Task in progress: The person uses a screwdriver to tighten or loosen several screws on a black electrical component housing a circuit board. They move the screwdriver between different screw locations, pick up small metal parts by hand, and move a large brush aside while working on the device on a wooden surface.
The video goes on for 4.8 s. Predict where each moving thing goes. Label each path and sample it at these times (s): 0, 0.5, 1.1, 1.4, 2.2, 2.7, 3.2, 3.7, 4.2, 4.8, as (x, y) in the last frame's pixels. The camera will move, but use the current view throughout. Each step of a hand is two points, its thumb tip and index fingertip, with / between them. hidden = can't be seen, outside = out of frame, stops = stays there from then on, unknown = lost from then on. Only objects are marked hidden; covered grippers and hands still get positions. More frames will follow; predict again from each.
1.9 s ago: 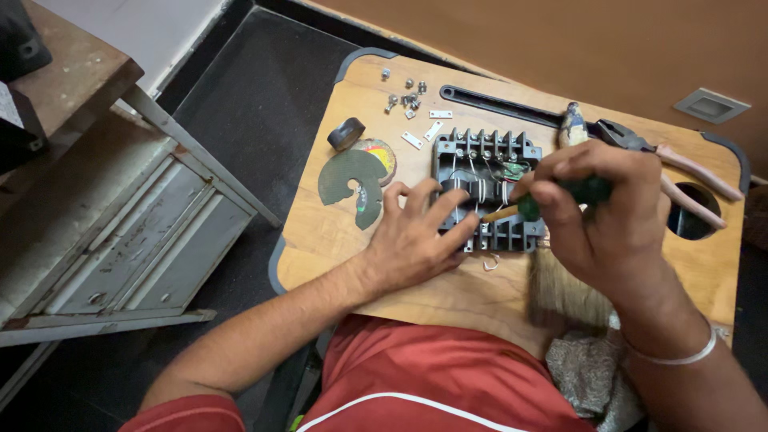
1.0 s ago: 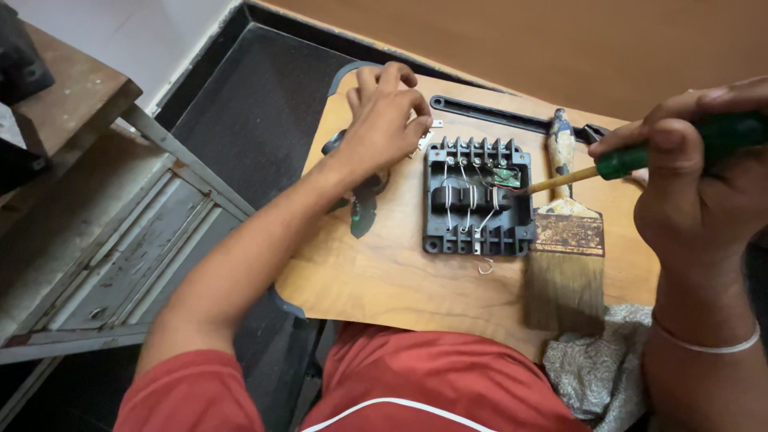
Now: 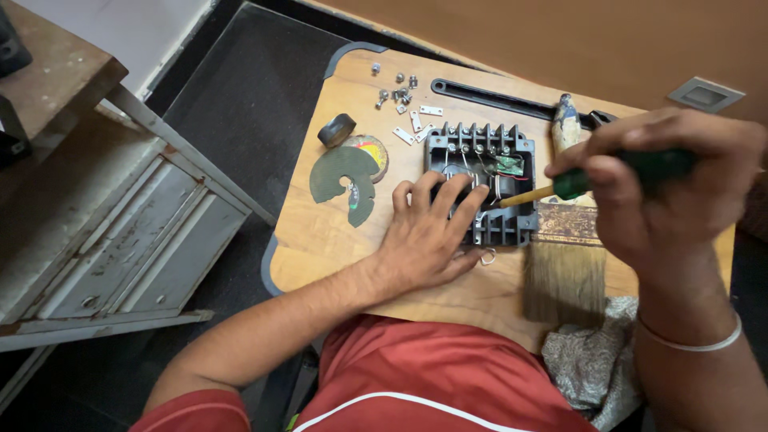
green-handled screwdriver with yellow shaft: (571, 184) (544, 193) (545, 183) (580, 173) (662, 130) (613, 114) (596, 115) (565, 113) (560, 110) (576, 95)
small flat metal plate with holes: (478, 232) (479, 235) (444, 173) (425, 140) hidden hidden hidden hidden hidden hidden
left hand: (481, 258)/(480, 189) (475, 257)/(485, 196) (464, 308)/(455, 306) (435, 149)/(428, 141) (494, 224)/(473, 120) (508, 216)/(479, 122) (508, 216)/(482, 131) stops
right hand: (592, 159)/(644, 131) (556, 164)/(598, 142) (560, 134)/(600, 116) (608, 133)/(654, 113) outside/(765, 81) (754, 41)/(705, 74) (676, 59)/(663, 70) outside/(629, 53) outside/(629, 51) (650, 9)/(631, 75)

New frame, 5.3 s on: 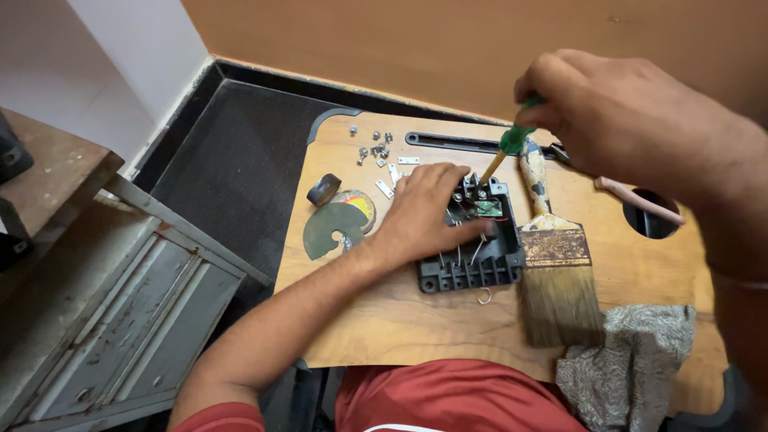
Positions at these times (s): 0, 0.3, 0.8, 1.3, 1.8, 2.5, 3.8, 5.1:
green-handled screwdriver with yellow shaft: (514, 139) (517, 145) (517, 137) (512, 131) (499, 154) (496, 156) (506, 144) (500, 154)
left hand: (487, 236)/(457, 169) (493, 182)/(500, 156) (494, 178)/(501, 171) (470, 168)/(470, 166) (440, 199)/(436, 168) (442, 201)/(439, 171) stops
right hand: (535, 122)/(538, 98) (562, 142)/(529, 122) (513, 92)/(542, 85) (514, 80)/(522, 75) (565, 42)/(554, 101) (550, 33)/(543, 97) (551, 59)/(574, 111) (537, 75)/(561, 103)

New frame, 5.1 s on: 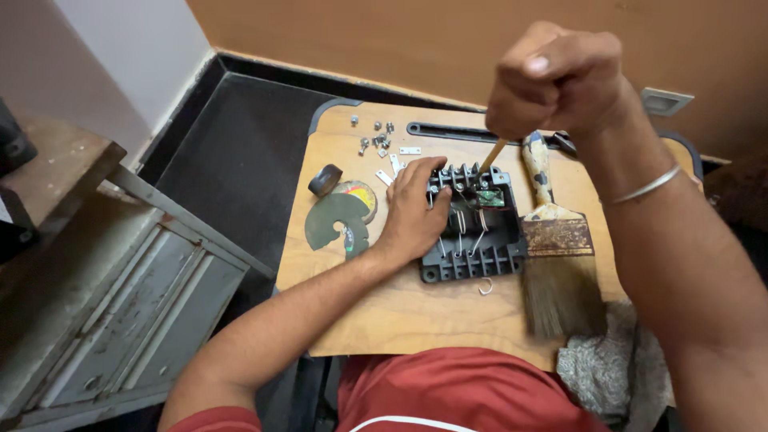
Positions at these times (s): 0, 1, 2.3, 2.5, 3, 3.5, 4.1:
green-handled screwdriver with yellow shaft: (500, 143) (510, 127) (500, 165) (507, 127) (506, 138) (518, 146) (503, 172)
left hand: (446, 193)/(442, 161) (467, 204)/(468, 195) (484, 217)/(472, 216) (483, 220)/(469, 220) (476, 199)/(469, 198) (471, 184)/(482, 164) (479, 197)/(481, 180)
right hand: (539, 60)/(563, 90) (583, 18)/(545, 70) (558, 91)/(579, 121) (531, 48)/(525, 93) (510, 116)/(529, 94) (571, 131)/(551, 119) (615, 71)/(587, 141)

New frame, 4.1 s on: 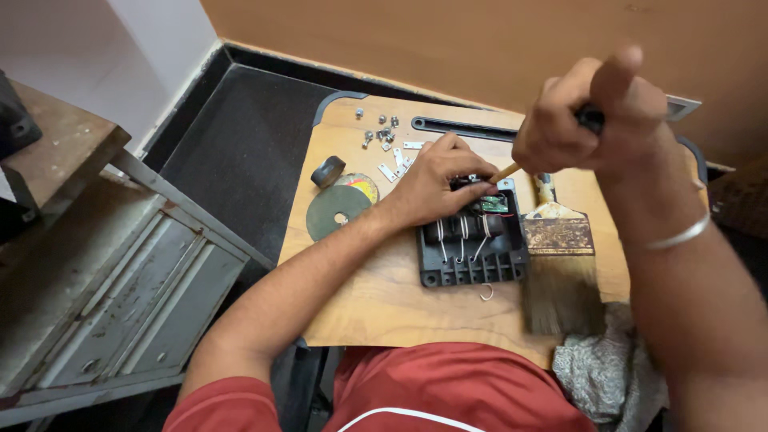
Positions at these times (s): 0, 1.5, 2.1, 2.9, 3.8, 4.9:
green-handled screwdriver with yellow shaft: (516, 166) (508, 152) (546, 120) (562, 128) (582, 97) (549, 96)
left hand: (489, 192)/(491, 175) (494, 188)/(499, 173) (494, 176)/(494, 163) (524, 157)/(534, 133) (436, 24)/(482, 40) (446, 73)/(473, 75)
right hand: (637, 64)/(603, 137) (556, 68)/(559, 136) (603, 12)/(583, 68) (731, 34)/(658, 119) (647, 86)/(672, 60) (602, 112)/(633, 109)

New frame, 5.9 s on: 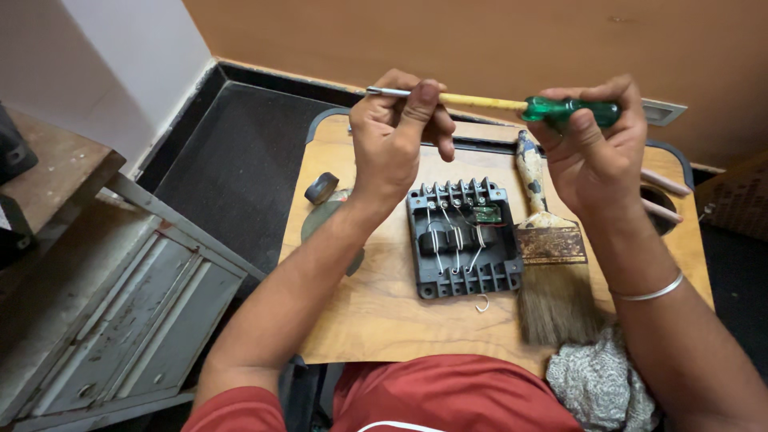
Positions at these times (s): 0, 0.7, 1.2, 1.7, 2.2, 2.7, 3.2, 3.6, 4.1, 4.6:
green-handled screwdriver with yellow shaft: (536, 109) (578, 89) (562, 103) (629, 107) (547, 137) (527, 151) (479, 158) (494, 140) (500, 148) (494, 147)
left hand: (428, 87)/(439, 97) (433, 93)/(428, 101) (425, 113)/(430, 117) (484, 163)/(487, 161) (451, 140)/(448, 139) (464, 156)/(461, 152) (463, 168)/(464, 166) (475, 172)/(485, 160) (495, 182)/(497, 164) (487, 173)/(494, 159)
right hand: (587, 110)/(590, 98) (641, 83)/(669, 71) (619, 105)/(648, 86) (676, 91)/(689, 75) (581, 105)/(581, 86) (640, 83)/(562, 122) (509, 48)/(529, 110) (501, 91)/(544, 84) (521, 146)/(488, 124) (540, 129)/(509, 133)

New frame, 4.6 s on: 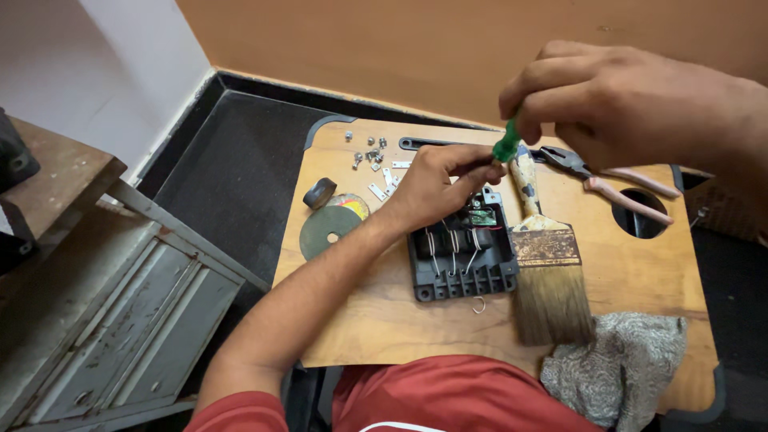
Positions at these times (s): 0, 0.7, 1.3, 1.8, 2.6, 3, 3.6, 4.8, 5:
green-handled screwdriver with yellow shaft: (506, 146) (505, 150) (513, 150) (512, 146) (528, 149) (534, 168) (562, 139) (534, 171) (529, 172)
left hand: (497, 173)/(504, 160) (508, 182)/(494, 168) (512, 187)/(494, 170) (506, 185)/(496, 170) (467, 212)/(469, 196) (462, 206)/(471, 194) (471, 191)/(467, 180) (462, 197)/(453, 185) (464, 195)/(451, 183)
right hand: (553, 129)/(522, 132) (513, 150)/(519, 71) (543, 141)/(570, 113) (514, 134)/(537, 76) (555, 138)/(561, 108) (561, 169)/(557, 141) (596, 132)/(607, 96) (554, 158)/(569, 134) (554, 163)/(567, 138)

